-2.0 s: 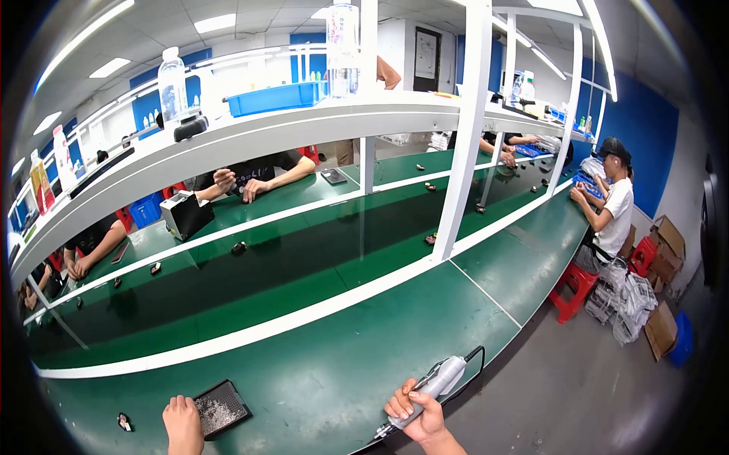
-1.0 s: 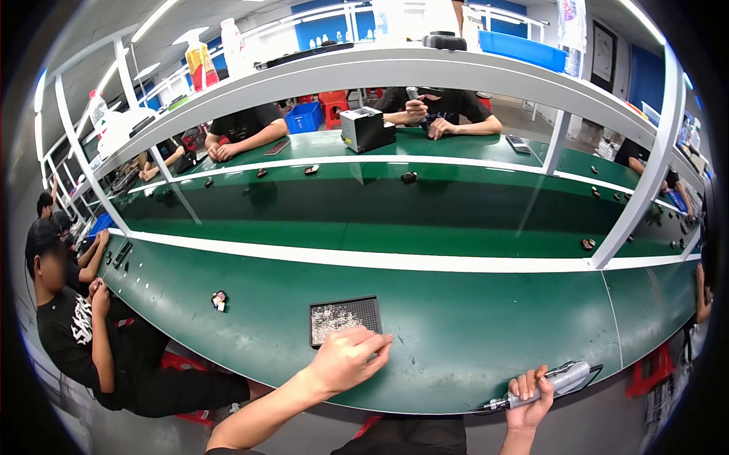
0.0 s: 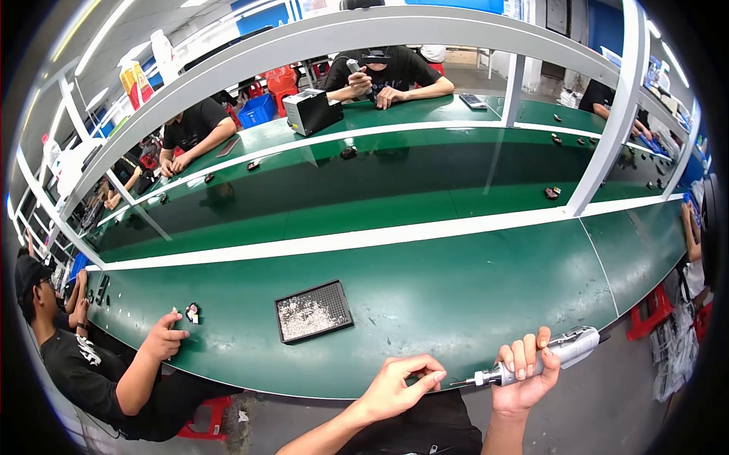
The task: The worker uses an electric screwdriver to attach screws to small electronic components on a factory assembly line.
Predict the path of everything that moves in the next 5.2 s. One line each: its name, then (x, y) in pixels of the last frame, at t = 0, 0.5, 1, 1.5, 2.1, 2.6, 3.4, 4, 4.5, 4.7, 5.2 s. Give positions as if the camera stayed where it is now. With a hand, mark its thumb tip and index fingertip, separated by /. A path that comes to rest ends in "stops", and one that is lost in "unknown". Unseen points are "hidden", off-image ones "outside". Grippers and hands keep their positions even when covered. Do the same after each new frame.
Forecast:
gray electric screwdriver: (544, 357) (543, 359) (542, 357) (544, 362) (543, 350) (552, 334) (554, 338) (554, 336) (555, 335) (554, 334) (550, 348)
small black electronic component: (552, 192) (552, 192) (552, 192) (552, 192) (552, 192) (552, 192) (552, 192) (533, 191) (516, 190) (511, 188) (471, 339)
tiny silver screw: hidden hidden hidden (456, 391) (450, 384) (478, 369) hidden hidden hidden hidden hidden
left hand: (442, 375)/(442, 376) (446, 384)/(448, 388) (445, 382)/(450, 390) (449, 391)/(448, 395) (456, 399)/(453, 383) (407, 348)/(414, 352) (521, 208)/(515, 188) (518, 203)/(513, 186) (502, 200)/(503, 187) (500, 199)/(502, 186) (447, 359)/(467, 331)
right hand: (546, 348)/(544, 345) (542, 349)/(541, 348) (543, 348)/(541, 347) (542, 354)/(539, 351) (550, 337)/(547, 335) (551, 322)/(547, 324) (546, 335)/(541, 332) (545, 334)/(541, 331) (545, 332)/(540, 331) (546, 332)/(541, 329) (549, 344)/(545, 343)

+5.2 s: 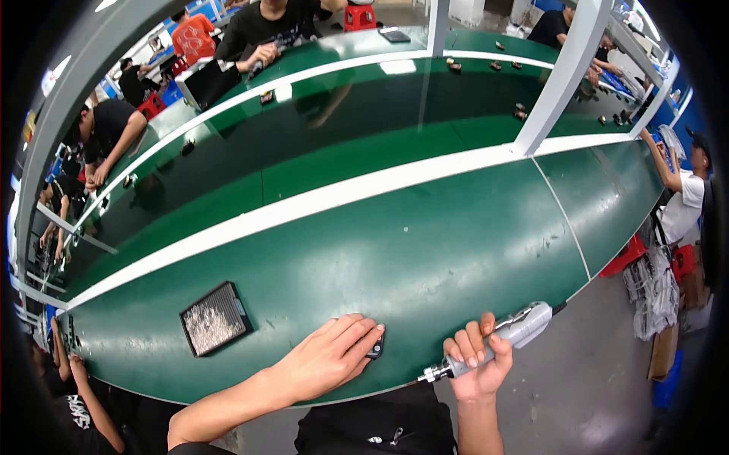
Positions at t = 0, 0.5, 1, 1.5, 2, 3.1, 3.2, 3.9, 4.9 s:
gray electric screwdriver: (497, 341) (430, 389) (407, 396) (415, 396) (465, 380) (408, 339) (406, 339) (427, 363) (478, 341)
small black electronic component: (375, 347) (363, 378) (367, 375) (366, 373) (368, 375) (367, 375) (367, 376) (362, 376) (139, 335)
left hand: (363, 357)/(381, 325) (343, 383)/(367, 361) (354, 382)/(361, 367) (353, 387)/(362, 370) (348, 392)/(356, 370) (350, 392)/(357, 374) (350, 394)/(358, 375) (352, 391)/(356, 378) (187, 323)/(183, 315)
right hand: (494, 337)/(490, 334) (418, 393)/(413, 389) (375, 407)/(373, 400) (376, 405)/(374, 399) (453, 391)/(448, 378) (382, 353)/(384, 342) (380, 354)/(383, 343) (378, 386)/(387, 375) (479, 328)/(477, 325)

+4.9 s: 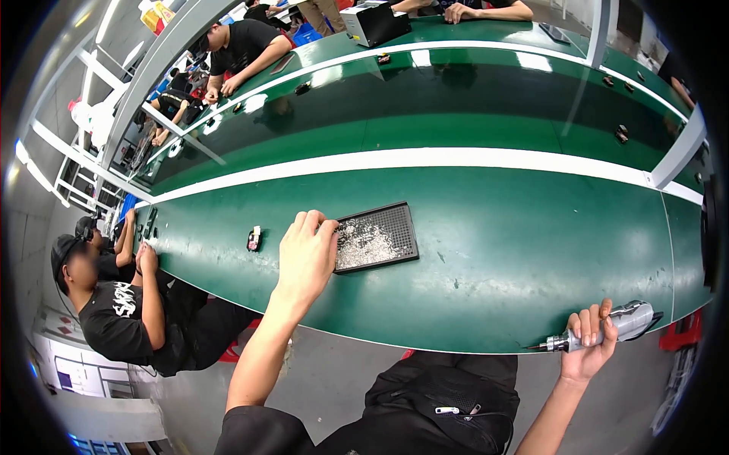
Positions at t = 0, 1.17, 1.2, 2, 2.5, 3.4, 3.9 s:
gray electric screwdriver: (604, 329) (602, 328) (600, 327) (604, 355) (604, 368) (602, 350) (612, 327)
tiny silver screw: hidden hidden hidden (504, 365) (509, 365) (515, 356) (541, 327)
left hand: (334, 238)/(334, 227) (358, 245)/(353, 251) (366, 249)/(360, 257) (502, 357)/(502, 369) (507, 359)/(503, 369) (454, 297)/(465, 316) (546, 144)/(546, 152)
right hand: (608, 317)/(606, 314) (611, 320)/(608, 318) (610, 319)/(607, 318) (620, 346)/(619, 339) (619, 359)/(618, 352) (619, 342)/(620, 335) (615, 318)/(614, 314)

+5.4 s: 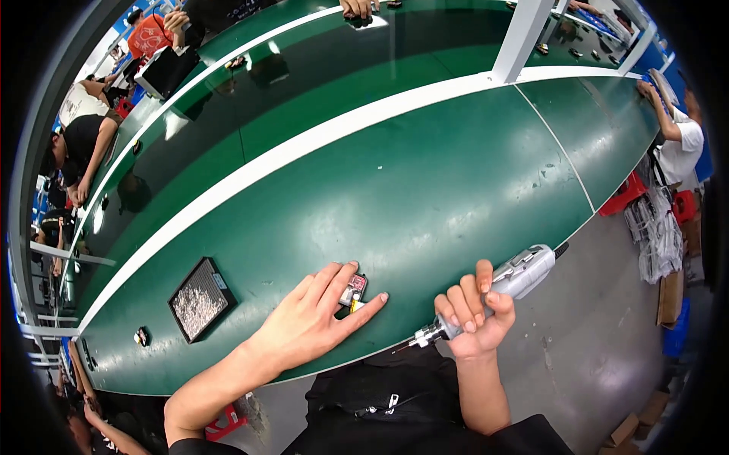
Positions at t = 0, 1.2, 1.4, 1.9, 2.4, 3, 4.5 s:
gray electric screwdriver: (494, 292) (415, 362) (415, 357) (466, 345) (425, 312) (416, 322) (445, 281)
small black electronic component: (354, 291) (360, 343) (360, 345) (361, 348) (362, 348) (362, 349) (147, 338)
left hand: (339, 309)/(381, 290) (351, 354)/(356, 334) (352, 358)/(359, 338) (354, 361)/(357, 338) (350, 362)/(357, 340) (354, 359)/(357, 342) (178, 315)/(172, 307)
right hand: (492, 295)/(488, 291) (382, 366)/(377, 361) (383, 365)/(378, 360) (459, 346)/(448, 327) (409, 304)/(396, 295) (359, 328)/(371, 324) (446, 262)/(442, 265)

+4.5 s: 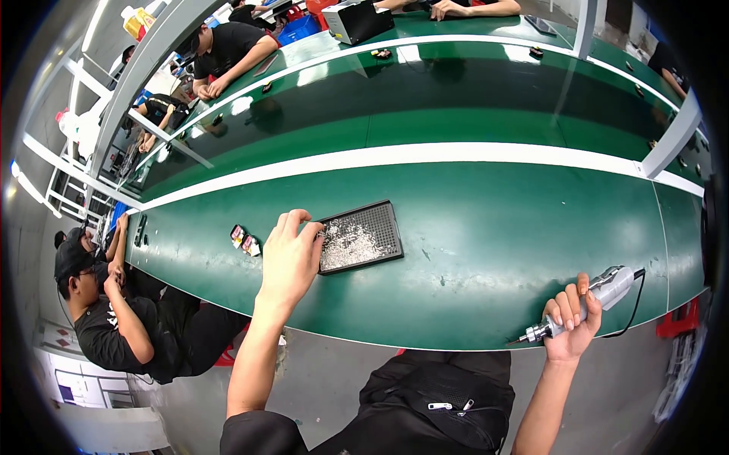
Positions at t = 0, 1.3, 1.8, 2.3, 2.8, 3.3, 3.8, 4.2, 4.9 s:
gray electric screwdriver: (583, 305) (584, 302) (588, 308) (595, 332) (594, 330) (595, 331) (595, 332) (596, 334) (601, 321)
tiny silver screw: hidden hidden hidden hidden (496, 341) (502, 339) (503, 346) (510, 350) hidden
left hand: (316, 239)/(315, 228) (378, 256)/(379, 254) (462, 311)/(465, 306) (484, 325)/(487, 340) (489, 331)/(492, 346) (498, 336)/(494, 344) (476, 311)/(485, 318) (513, 292)/(516, 304) (604, 154)/(608, 145)
right hand: (591, 290)/(586, 292) (584, 291)/(579, 293) (591, 294)/(585, 297) (613, 316)/(607, 316) (610, 312)/(607, 310) (606, 315)/(602, 314) (601, 319)/(595, 320) (593, 324)/(589, 324) (589, 315)/(587, 311)

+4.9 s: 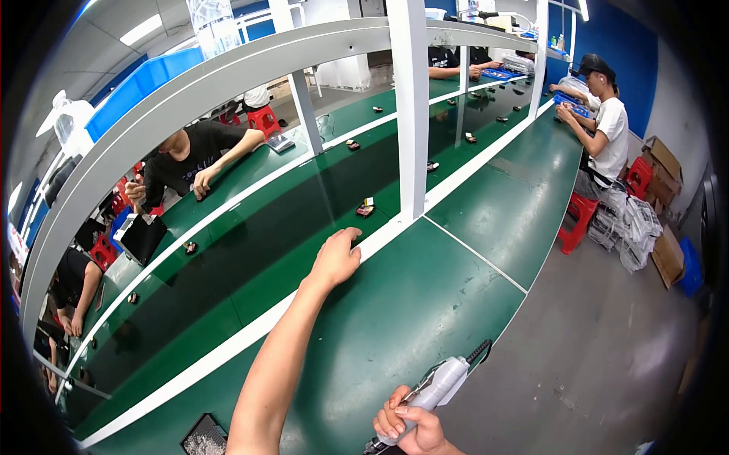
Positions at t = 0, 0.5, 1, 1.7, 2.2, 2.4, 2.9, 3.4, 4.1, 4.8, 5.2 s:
gray electric screwdriver: (421, 400) (437, 381) (439, 388) (404, 433) outside outside outside (336, 433) (314, 433) (328, 440) (363, 444)
small black electronic component: (366, 208) (371, 209) (346, 284) (290, 449) outside outside outside outside outside outside outside
left hand: (356, 247)/(358, 233) (366, 220)/(360, 199) (338, 265)/(346, 237) outside/(301, 437) outside/(317, 451) outside/(319, 451) outside/(320, 454) outside outside outside/(319, 454) outside
right hand: (400, 408)/(396, 406) (412, 397)/(407, 397) (422, 398)/(416, 395) (399, 436)/(395, 432) outside outside outside (333, 431)/(324, 425) (299, 444)/(305, 437) outside/(298, 449) (350, 454)/(352, 442)

